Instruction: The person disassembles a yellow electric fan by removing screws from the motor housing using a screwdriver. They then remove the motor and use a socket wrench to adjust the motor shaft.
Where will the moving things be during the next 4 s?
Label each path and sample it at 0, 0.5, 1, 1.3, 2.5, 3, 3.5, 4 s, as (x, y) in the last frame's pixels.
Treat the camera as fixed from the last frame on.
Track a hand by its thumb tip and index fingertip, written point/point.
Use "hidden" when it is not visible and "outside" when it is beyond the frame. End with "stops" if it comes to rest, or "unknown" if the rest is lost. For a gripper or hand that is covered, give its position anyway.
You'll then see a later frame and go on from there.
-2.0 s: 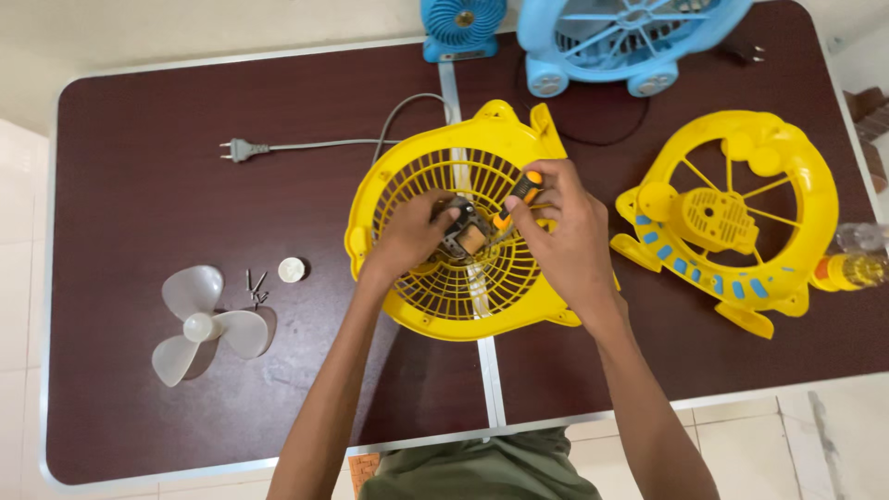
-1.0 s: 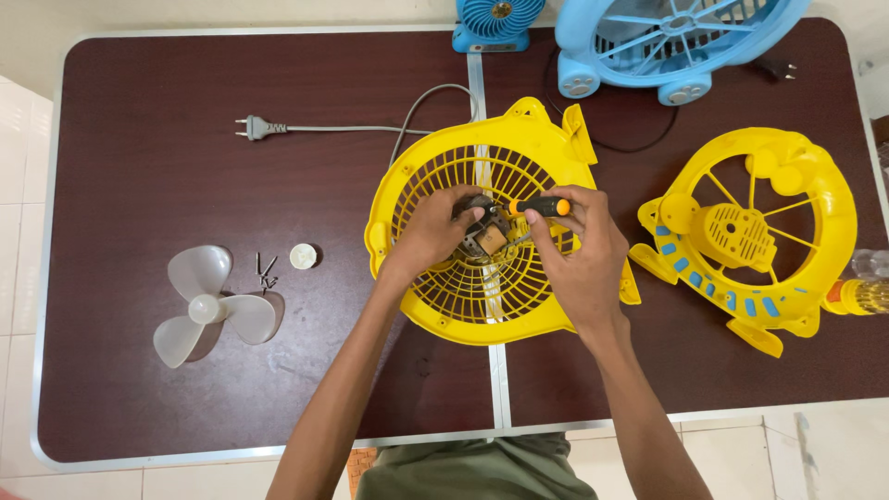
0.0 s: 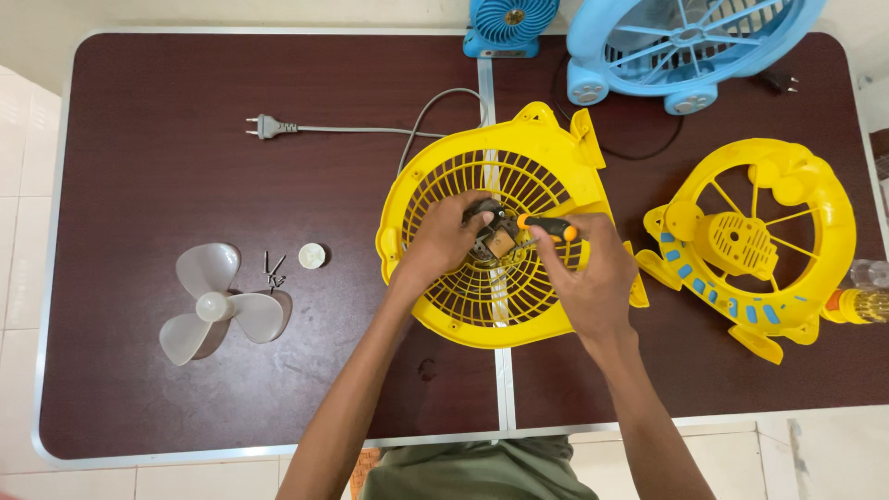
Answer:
left hand: (489, 217)/(489, 198) (489, 217)/(491, 198) (490, 215)/(489, 195) (491, 213)/(490, 197) (488, 219)/(489, 201) (480, 237)/(483, 197) stops
right hand: (535, 234)/(570, 223) (549, 226)/(580, 221) (541, 234)/(569, 222) (529, 239)/(539, 219) (531, 244)/(548, 227) (544, 244)/(556, 221) (531, 234)/(560, 238) (525, 229)/(549, 222)

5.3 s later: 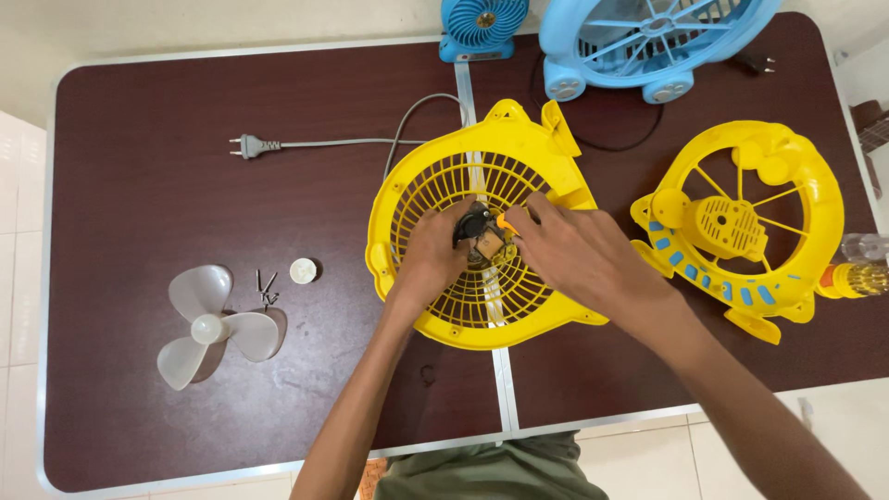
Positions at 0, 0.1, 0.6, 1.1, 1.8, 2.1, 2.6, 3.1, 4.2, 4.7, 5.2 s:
right hand: (519, 244)/(520, 220) (519, 242)/(520, 217) (510, 228)/(547, 224) (541, 238)/(527, 217) (503, 233)/(532, 222) (519, 235)/(530, 220) (501, 237)/(539, 228) (519, 235)/(513, 204) (496, 215)/(529, 210) (531, 226)/(518, 209) (511, 240)/(531, 213)

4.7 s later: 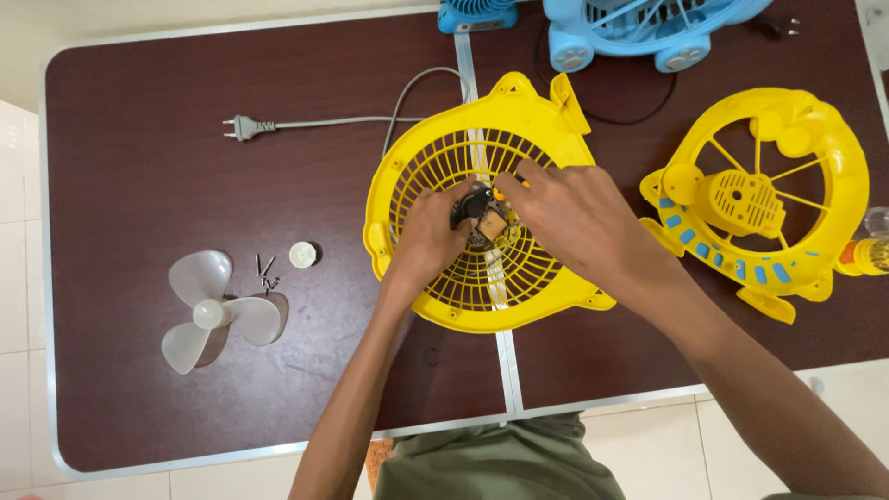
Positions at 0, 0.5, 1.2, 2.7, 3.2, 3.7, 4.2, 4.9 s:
right hand: (536, 206)/(521, 188) (515, 221)/(536, 193) (506, 209)/(539, 200) (536, 213)/(517, 196) (493, 218)/(523, 208) (530, 222)/(513, 205) (516, 221)/(524, 209) (534, 227)/(518, 205)

